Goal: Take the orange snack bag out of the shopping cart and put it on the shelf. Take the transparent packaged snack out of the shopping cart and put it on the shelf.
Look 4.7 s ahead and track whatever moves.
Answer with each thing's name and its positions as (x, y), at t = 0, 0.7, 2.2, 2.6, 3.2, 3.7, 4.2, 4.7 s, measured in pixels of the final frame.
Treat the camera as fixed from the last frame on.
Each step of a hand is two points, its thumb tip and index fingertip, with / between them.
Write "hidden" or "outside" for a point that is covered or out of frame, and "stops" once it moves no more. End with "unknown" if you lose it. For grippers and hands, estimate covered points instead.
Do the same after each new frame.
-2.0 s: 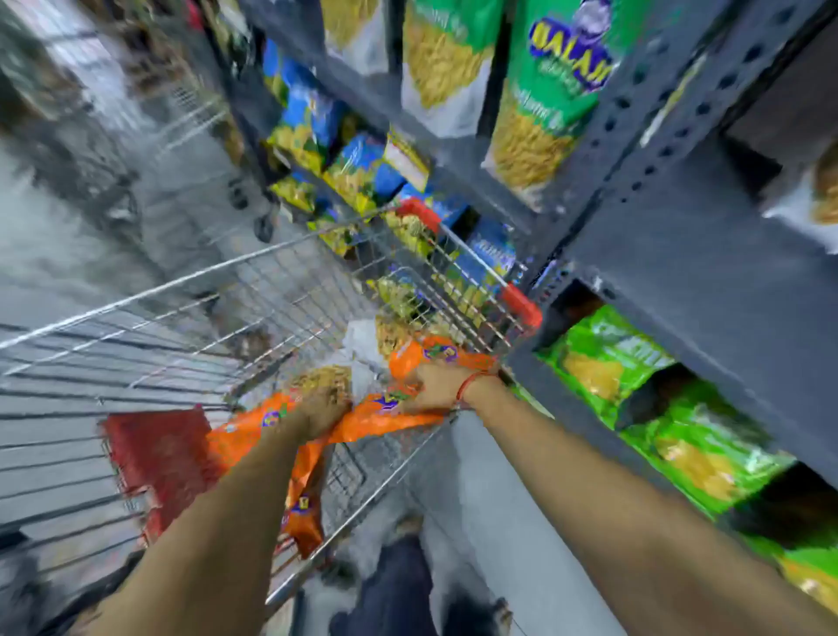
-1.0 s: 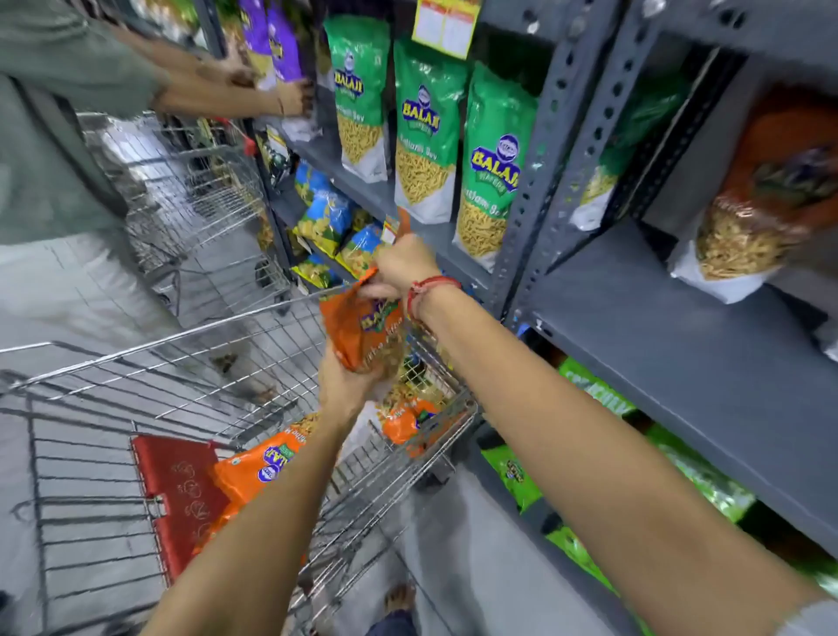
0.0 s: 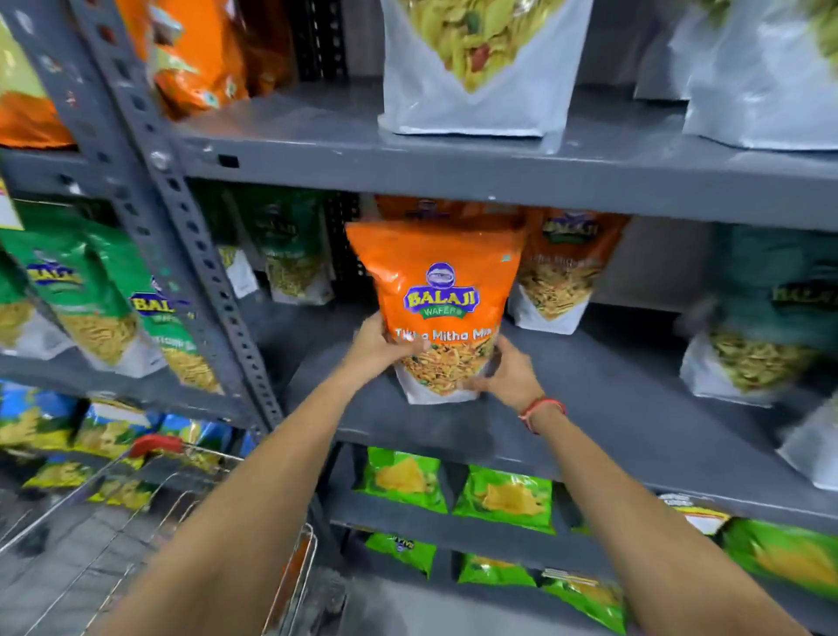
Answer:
orange Balaji snack bag: (440, 308) (467, 286) hidden hidden (441, 321) stops
orange Balaji snack bag: (201, 596) (201, 596) (230, 591) (220, 590) (72, 566) (203, 409) (522, 323) (600, 314)
left hand: (438, 346)/(418, 319) (438, 353)/(422, 328) (161, 576)/outside (139, 599)/outside outside (257, 530)/(216, 462) (518, 421)/(489, 378) (597, 387)/(560, 347)
right hand: (453, 384)/(474, 340) (470, 356)/(507, 326) unknown

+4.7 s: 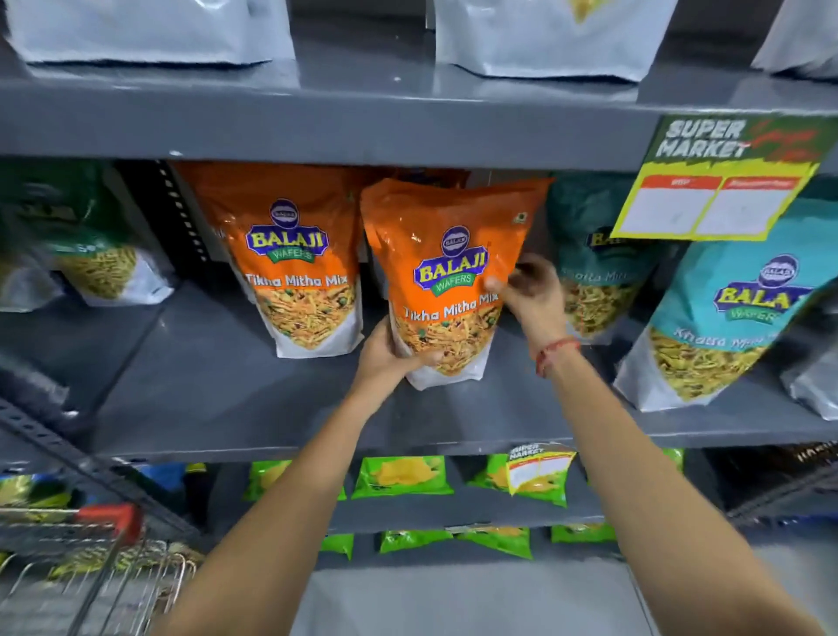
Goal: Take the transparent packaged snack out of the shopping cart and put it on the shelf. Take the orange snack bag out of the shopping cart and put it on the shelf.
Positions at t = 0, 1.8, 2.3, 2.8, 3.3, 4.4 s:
orange Balaji snack bag: hidden outside outside outside outside (337, 315)
left hand: (443, 357)/(412, 318) outside unknown
right hand: (486, 289)/(511, 265) outside outside outside outside (348, 410)/(378, 356)

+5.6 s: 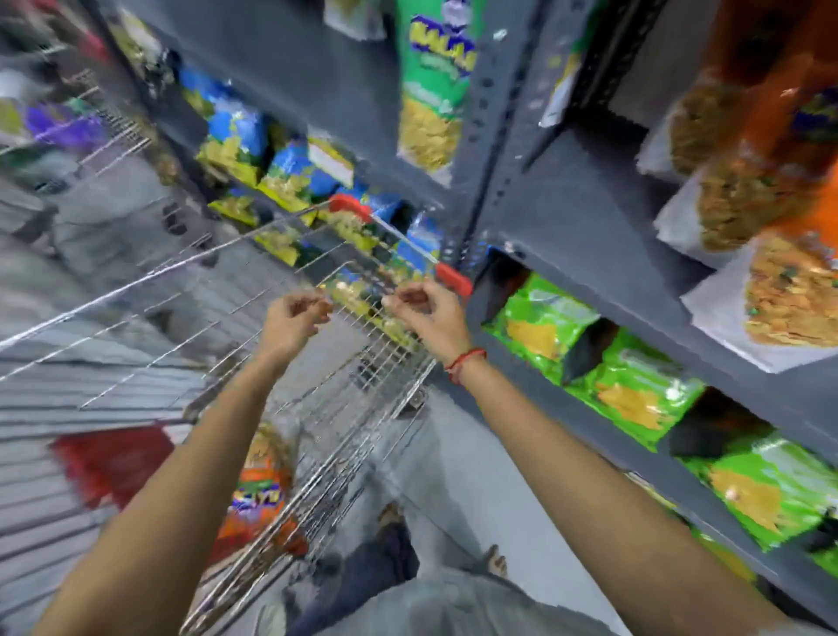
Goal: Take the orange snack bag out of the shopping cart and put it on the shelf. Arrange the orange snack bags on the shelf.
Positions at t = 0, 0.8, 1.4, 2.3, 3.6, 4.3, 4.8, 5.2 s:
orange Balaji snack bag: (749, 177) (749, 177) (749, 177) (749, 177) (749, 177) (749, 177) (749, 177) (793, 132)
orange Balaji snack bag: (259, 496) (251, 483) (246, 475) (388, 236) outside outside outside outside

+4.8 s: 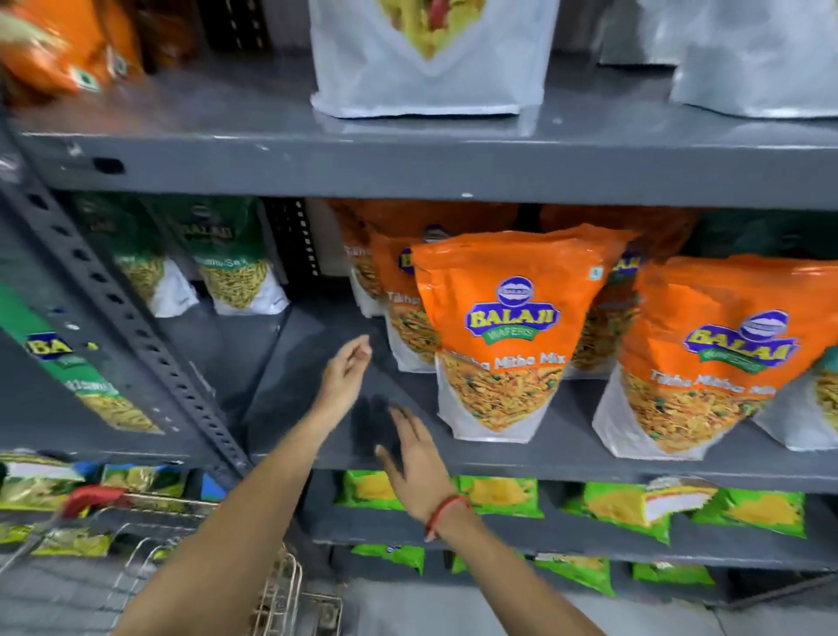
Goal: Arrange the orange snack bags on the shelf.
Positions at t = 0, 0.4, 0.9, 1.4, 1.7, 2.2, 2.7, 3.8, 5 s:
orange Balaji snack bag: (406, 295) (411, 282) (411, 282) (376, 214) stops
orange Balaji snack bag: (511, 332) (511, 332) (511, 332) (511, 332) (508, 326) (432, 331) (392, 332) (360, 344) (360, 344)
left hand: (369, 351)/(370, 340) (383, 346)/(388, 337) (376, 334)/(380, 333) (346, 355)/(343, 347) (451, 419)/(438, 365) (405, 428)/(398, 384) (287, 266)/(310, 267) (515, 344)/(520, 337) (628, 423)/(600, 382)
right hand: (373, 437)/(391, 402) (386, 395)/(410, 362) (372, 399)/(396, 363) (379, 415)/(387, 391) (484, 425)/(541, 387) (423, 424)/(466, 375) (387, 422)/(430, 364) (516, 396)/(555, 376) (696, 418)/(747, 410)

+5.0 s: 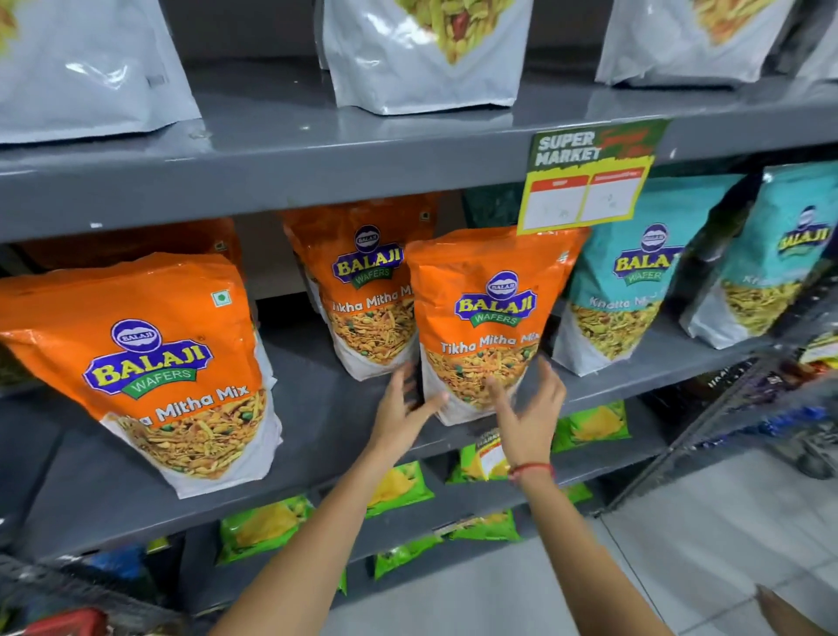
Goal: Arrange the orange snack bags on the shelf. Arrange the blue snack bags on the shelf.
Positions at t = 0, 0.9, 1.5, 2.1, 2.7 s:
orange Balaji snack bag: (491, 321) (427, 339) stops
teal-blue Balaji snack bag: (632, 273) (632, 273) (632, 272) (588, 286) (575, 299)
left hand: (447, 395)/(425, 363) (402, 419)/(358, 403) (602, 350)/(561, 322) (551, 353)/(530, 340) (689, 367)/(683, 383)
right hand: (488, 376)/(531, 356) (451, 382)/(476, 351) (627, 325)/(644, 303) (592, 348)/(611, 317) (731, 328)/(753, 321)

